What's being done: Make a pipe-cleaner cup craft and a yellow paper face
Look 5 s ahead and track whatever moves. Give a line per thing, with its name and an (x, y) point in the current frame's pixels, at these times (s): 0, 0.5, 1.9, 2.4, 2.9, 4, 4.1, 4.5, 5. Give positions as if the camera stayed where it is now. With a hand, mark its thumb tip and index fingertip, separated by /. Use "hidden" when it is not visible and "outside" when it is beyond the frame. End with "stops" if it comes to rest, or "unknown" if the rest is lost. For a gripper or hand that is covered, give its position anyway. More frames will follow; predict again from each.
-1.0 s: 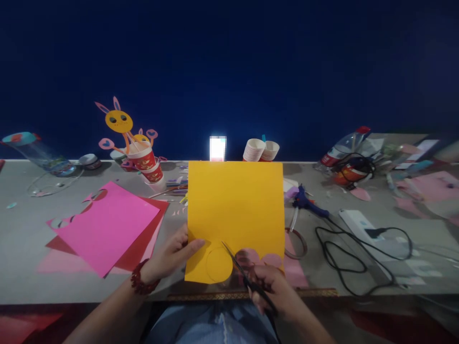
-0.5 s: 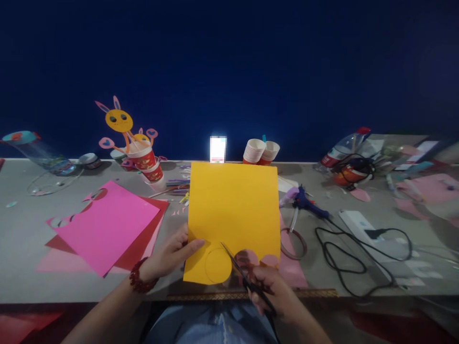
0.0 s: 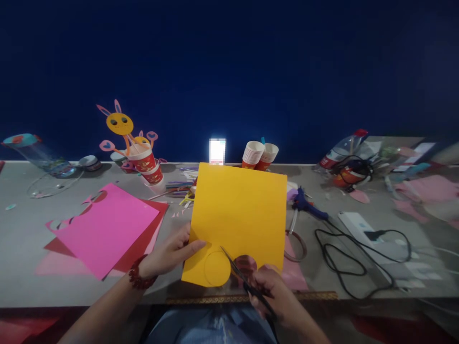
yellow paper sheet: (238, 219) (221, 226) hidden (256, 218) hidden (267, 224) (268, 224) (236, 220) (249, 218)
black-handled scissors: (244, 281) (239, 274) (239, 280) (239, 276) (240, 276) (240, 275) (240, 274) (239, 272) (238, 268)
left hand: (207, 240)/(215, 224) (209, 256)/(214, 249) unknown
right hand: (245, 298)/(258, 297) (231, 292)/(248, 293) (244, 299)/(237, 301) (247, 293)/(237, 298) (251, 293)/(240, 297) (247, 289)/(248, 298) (246, 288)/(248, 297) (246, 284)/(247, 294) (244, 280)/(247, 289)

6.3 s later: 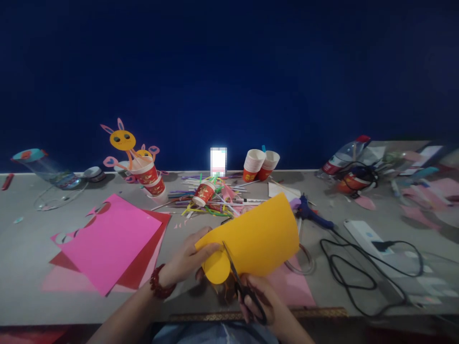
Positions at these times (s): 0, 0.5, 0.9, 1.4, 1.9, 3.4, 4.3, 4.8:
yellow paper sheet: (256, 239) (261, 242) (263, 243) (258, 247) (261, 251) (269, 258) (273, 263) (274, 264)
left hand: (220, 243)/(215, 248) (221, 244)/(217, 248) (223, 243)/(218, 246) (223, 240)/(218, 246) (226, 241)/(219, 246) (221, 242)/(219, 261) (222, 242)/(223, 260) (220, 247)/(224, 258)

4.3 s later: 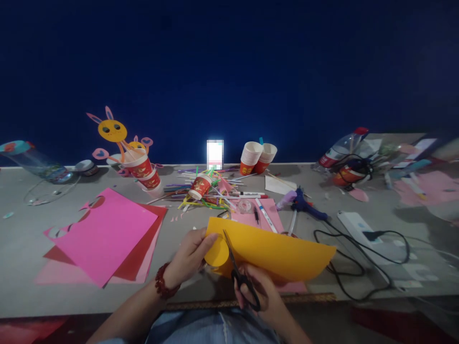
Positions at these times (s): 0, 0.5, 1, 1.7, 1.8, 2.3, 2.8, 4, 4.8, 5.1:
yellow paper sheet: (268, 253) (268, 254) (269, 258) (268, 254) (266, 252) (263, 242) (248, 240) (237, 254) stops
black-handled scissors: (237, 269) (237, 268) (238, 265) (239, 262) (239, 261) (245, 258) (244, 253) (240, 254) stops
left hand: (217, 234)/(218, 251) (216, 239)/(220, 249) (221, 244)/(221, 259) (222, 241)/(221, 257) (222, 241)/(220, 256) (220, 230)/(218, 243) (225, 234)/(222, 246) (221, 233)/(220, 241) (223, 234)/(224, 244) (223, 234)/(225, 245)
right hand: (241, 282)/(240, 289) (241, 284)/(241, 289) (239, 282)/(240, 283) (246, 277)/(241, 282) (244, 275)/(239, 280) (252, 261)/(242, 280) (246, 260)/(248, 267) (245, 264)/(244, 272) (245, 267)/(250, 272) (246, 268)/(251, 272)

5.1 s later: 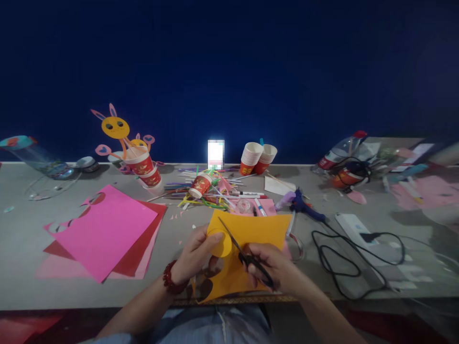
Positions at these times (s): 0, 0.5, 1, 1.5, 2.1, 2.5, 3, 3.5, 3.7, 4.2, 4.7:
yellow paper sheet: (237, 251) (236, 256) (236, 258) (235, 259) (235, 260) (241, 249) (249, 232) (242, 227) (211, 256) stops
black-handled scissors: (241, 253) (242, 253) (246, 253) (246, 250) (248, 250) (246, 249) (242, 249) (233, 252) (234, 241) (231, 234) (231, 233)
right hand: (244, 265)/(249, 269) (246, 266)/(249, 270) (248, 265)/(257, 269) (249, 264)/(261, 265) (248, 264)/(264, 260) (241, 265)/(252, 265) (243, 264)/(247, 271) (240, 286)/(230, 278) (240, 262)/(225, 268) (230, 238)/(231, 248) (230, 237)/(232, 245)

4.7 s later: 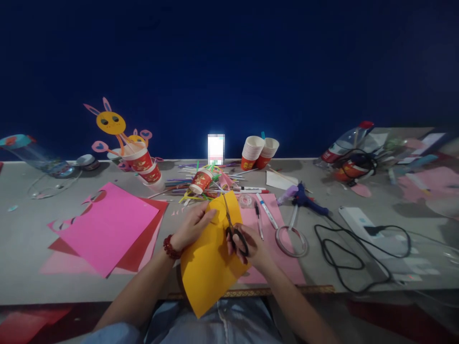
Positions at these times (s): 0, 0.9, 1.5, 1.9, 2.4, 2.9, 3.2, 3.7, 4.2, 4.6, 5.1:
yellow paper sheet: (213, 253) (213, 254) (213, 253) (214, 253) (215, 255) (216, 257) (214, 259) (213, 261) (214, 264) (212, 264) (211, 268)
black-handled scissors: (232, 228) (233, 228) (235, 227) (236, 228) (238, 228) (239, 229) (239, 231) (239, 231) stops
left hand: (214, 208)/(214, 217) (214, 208)/(212, 218) (215, 209)/(212, 218) (215, 209)/(212, 218) (215, 209)/(211, 219) (215, 209)/(211, 217) (214, 210)/(210, 219) (216, 212)/(209, 223) (217, 213)/(208, 223) (216, 212)/(207, 221) (217, 215)/(206, 225)
right hand: (231, 232)/(234, 240) (233, 232)/(236, 242) (235, 233)/(240, 242) (236, 233)/(240, 242) (238, 234)/(244, 243) (238, 237)/(248, 243) (237, 241)/(246, 246) (241, 241)/(245, 247) (241, 242)/(250, 248) (242, 244)/(253, 248) (240, 245)/(248, 245)

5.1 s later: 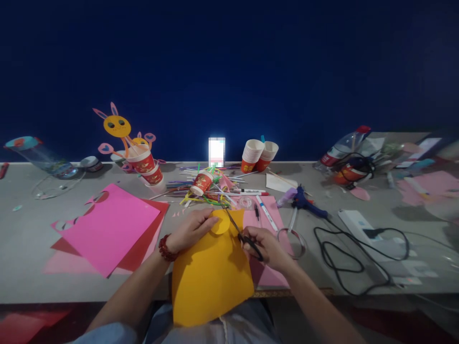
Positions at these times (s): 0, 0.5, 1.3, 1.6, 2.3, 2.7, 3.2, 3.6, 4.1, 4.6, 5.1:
yellow paper sheet: (212, 268) (211, 268) (208, 270) (207, 270) (207, 271) (207, 270) (206, 270) (208, 269) (218, 265) (208, 255) (195, 258)
black-handled scissors: (241, 235) (242, 236) (246, 237) (246, 239) (248, 238) (249, 238) (250, 240) (252, 240) (260, 230) (248, 239) (227, 238)
yellow paper circle: hidden hidden hidden hidden hidden hidden hidden hidden (215, 213) (193, 214) (123, 223)
left hand: (217, 216)/(207, 226) (216, 217)/(207, 227) (217, 216)/(206, 226) (219, 218)/(209, 228) (220, 220)/(209, 227) (220, 219)/(208, 226) (220, 219)/(208, 226) (221, 220)/(208, 227) (211, 208)/(203, 218) (188, 216)/(185, 222) (117, 228)/(121, 234)
right hand: (240, 245)/(248, 246) (239, 245)/(251, 247) (244, 248)/(257, 249) (244, 250)/(257, 249) (245, 249)/(258, 249) (244, 250)/(260, 249) (246, 250)/(262, 250) (247, 249)/(264, 250) (249, 245)/(251, 236) (234, 253)/(241, 238) (221, 245)/(224, 231)

